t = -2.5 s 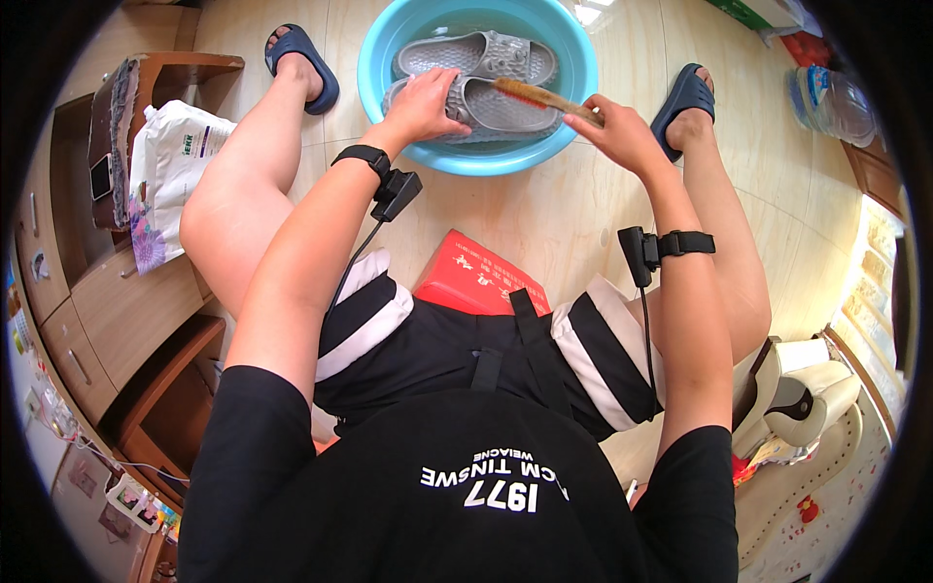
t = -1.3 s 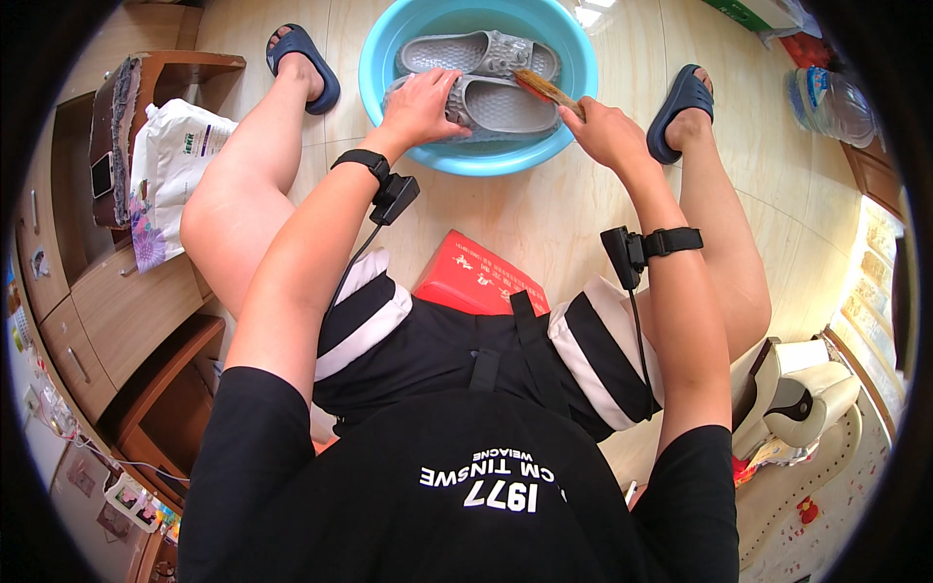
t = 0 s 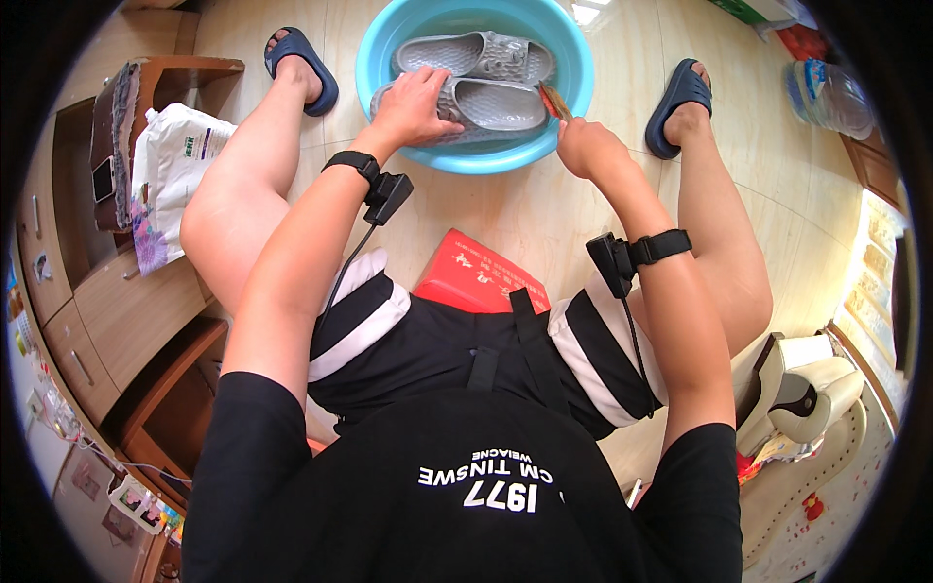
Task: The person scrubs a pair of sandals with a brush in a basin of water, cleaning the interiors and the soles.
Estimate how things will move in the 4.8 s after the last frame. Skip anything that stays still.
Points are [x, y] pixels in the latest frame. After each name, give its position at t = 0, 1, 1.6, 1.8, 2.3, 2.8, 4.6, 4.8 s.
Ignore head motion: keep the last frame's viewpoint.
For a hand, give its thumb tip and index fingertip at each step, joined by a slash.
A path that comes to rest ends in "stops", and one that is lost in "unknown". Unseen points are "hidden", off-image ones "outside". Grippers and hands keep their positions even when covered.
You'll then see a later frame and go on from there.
wooden scrub brush with red bristles: [558, 106] [519, 97] [535, 97] [527, 97] [530, 95] [527, 95] [517, 68] [535, 72]
gray textured slide sandal: [459, 109] [459, 111] [459, 110] [459, 111] [459, 111] [458, 111] [475, 110] [480, 109]
right hand: [564, 129]/[573, 143] [530, 116]/[546, 129] [538, 112]/[556, 127] [534, 112]/[551, 127] [540, 112]/[554, 124] [534, 112]/[550, 121] [527, 75]/[541, 81] [548, 78]/[560, 88]

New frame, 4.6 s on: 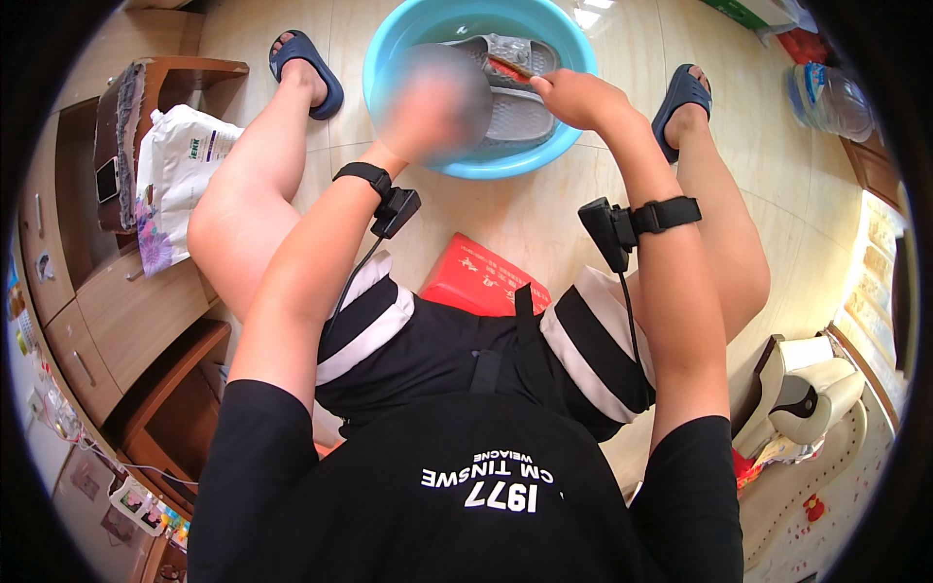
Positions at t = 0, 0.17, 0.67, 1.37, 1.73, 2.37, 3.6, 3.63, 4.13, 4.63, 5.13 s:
wooden scrub brush with red bristles: [525, 74] [542, 79] [560, 83] [574, 85] [575, 83] [578, 78] [571, 74] [571, 73] [575, 69] [575, 60] [587, 61]
left hand: [468, 134]/[466, 89] [469, 135]/[470, 87] [457, 125]/[477, 85] [474, 128]/[469, 81] [475, 124]/[461, 76] [473, 124]/[456, 73] [475, 131]/[470, 81] [474, 130]/[469, 79] [474, 123]/[463, 67] [468, 124]/[462, 74] [466, 123]/[464, 79]
right hand: [535, 82]/[548, 88] [555, 85]/[567, 95] [578, 93]/[584, 105] [592, 100]/[594, 109] [596, 101]/[598, 111] [601, 98]/[602, 105] [590, 90]/[591, 98] [589, 90]/[591, 98] [591, 87]/[594, 95] [596, 82]/[597, 91] [605, 87]/[606, 86]

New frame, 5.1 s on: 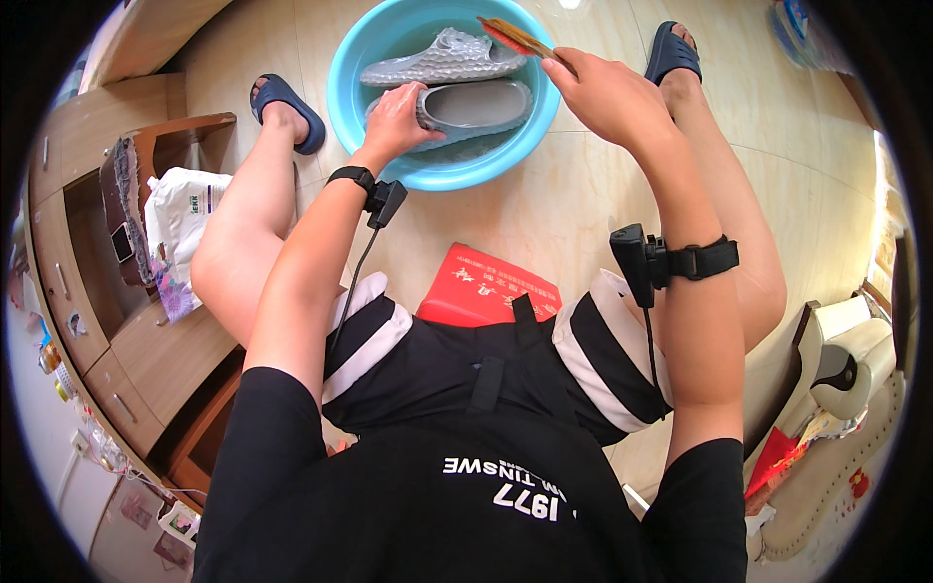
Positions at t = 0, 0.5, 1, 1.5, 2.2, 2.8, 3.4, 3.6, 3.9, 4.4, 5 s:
wooden scrub brush with red bristles: [529, 44] [540, 105] [547, 109] [528, 113] [477, 118] [527, 115] [488, 122] [464, 120] [471, 121] [534, 112] [478, 122]
right hand: [552, 66]/[561, 64] [566, 126]/[571, 104] [580, 124]/[574, 97] [564, 126]/[552, 99] [492, 130]/[477, 107] [566, 126]/[548, 100] [520, 130]/[503, 106] [482, 133]/[468, 110] [494, 132]/[477, 106] [573, 123]/[558, 97] [498, 132]/[482, 109]

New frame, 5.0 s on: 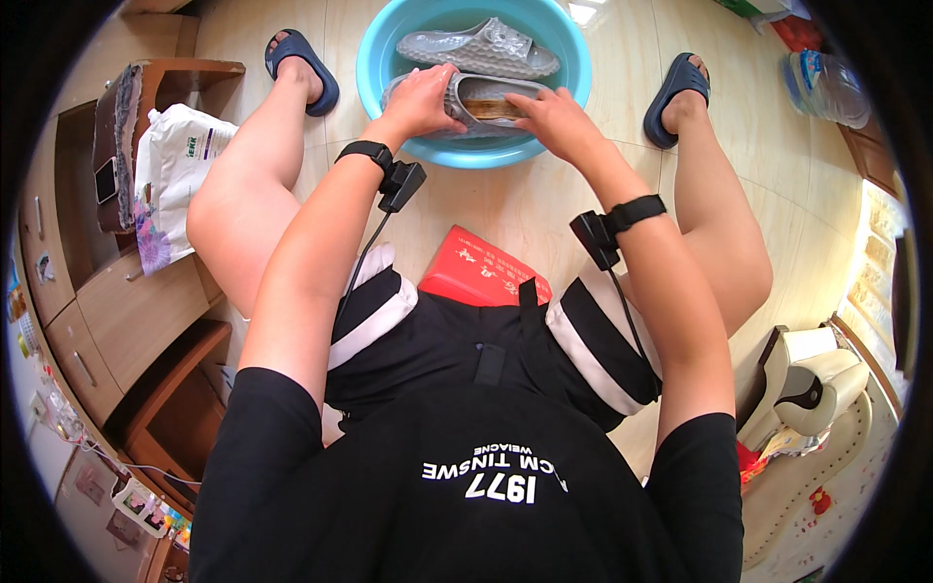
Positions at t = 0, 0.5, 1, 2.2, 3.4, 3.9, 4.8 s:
wooden scrub brush with red bristles: [503, 109] [509, 108] [556, 109] [506, 98] [488, 105] [473, 103] [553, 110]
right hand: [521, 123]/[509, 98] [538, 121]/[519, 95] [595, 129]/[581, 101] [526, 116]/[516, 90] [506, 119]/[489, 97] [479, 111]/[463, 90] [596, 123]/[578, 100]

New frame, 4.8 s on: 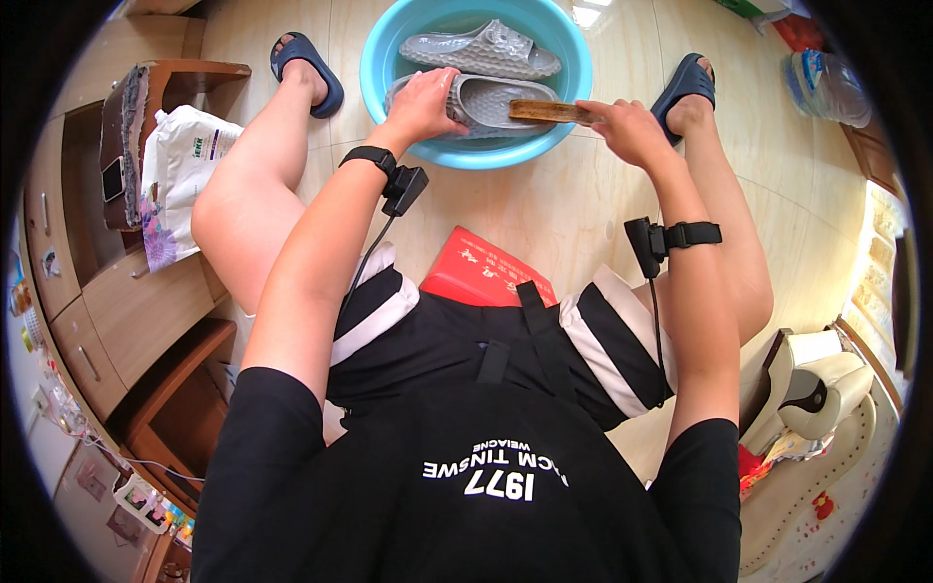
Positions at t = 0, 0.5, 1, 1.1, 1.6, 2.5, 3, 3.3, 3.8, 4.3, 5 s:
wooden scrub brush with red bristles: [557, 112] [529, 115] [479, 105] [480, 108] [546, 117] [567, 85] [573, 72] [567, 67] [563, 71] [560, 76] [562, 81]
gray textured slide sandal: [468, 106] [472, 107] [466, 103] [467, 102] [471, 107] [474, 105] [474, 106] [464, 104] [446, 92] [456, 93] [467, 105]
left hand: [465, 125]/[461, 74] [466, 126]/[461, 75] [468, 126]/[463, 74] [469, 129]/[463, 75] [468, 127]/[461, 73] [469, 125]/[457, 58] [436, 84]/[410, 80] [425, 83]/[410, 80] [426, 75]/[400, 65] [442, 87]/[414, 75] [446, 90]/[417, 86]
right hand: [600, 124]/[582, 102] [562, 126]/[547, 106] [491, 120]/[481, 97] [492, 122]/[480, 98] [578, 128]/[566, 110] [605, 98]/[600, 83] [604, 87]/[599, 70] [600, 85]/[596, 67] [596, 87]/[591, 69] [592, 90]/[589, 73] [592, 97]/[589, 78]

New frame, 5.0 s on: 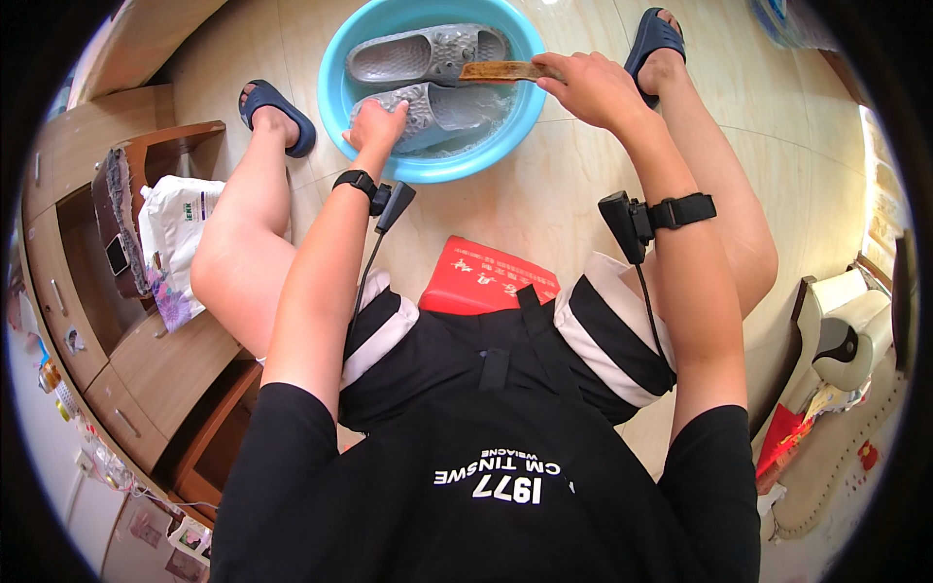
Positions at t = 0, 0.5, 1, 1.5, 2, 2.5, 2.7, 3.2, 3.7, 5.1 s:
wooden scrub brush with red bristles: [510, 71] [507, 73] [503, 71] [503, 72] [496, 70] [496, 64] [497, 62] [499, 55] [493, 51] [503, 59]
left hand: [405, 105]/[378, 108] [403, 99]/[376, 103] [404, 93]/[377, 97] [408, 94]/[388, 97] [403, 110]/[382, 91] [401, 99]/[386, 97] [402, 92]/[385, 99] [397, 96]/[374, 98] [397, 105]/[377, 107] [398, 128]/[375, 128]
right hand: [544, 79]/[538, 60] [542, 82]/[538, 63] [542, 80]/[538, 62] [541, 81]/[538, 64] [539, 80]/[534, 62] [536, 76]/[533, 58] [534, 73]/[530, 54] [536, 66]/[529, 44] [531, 61]/[524, 38] [532, 71]/[531, 54]

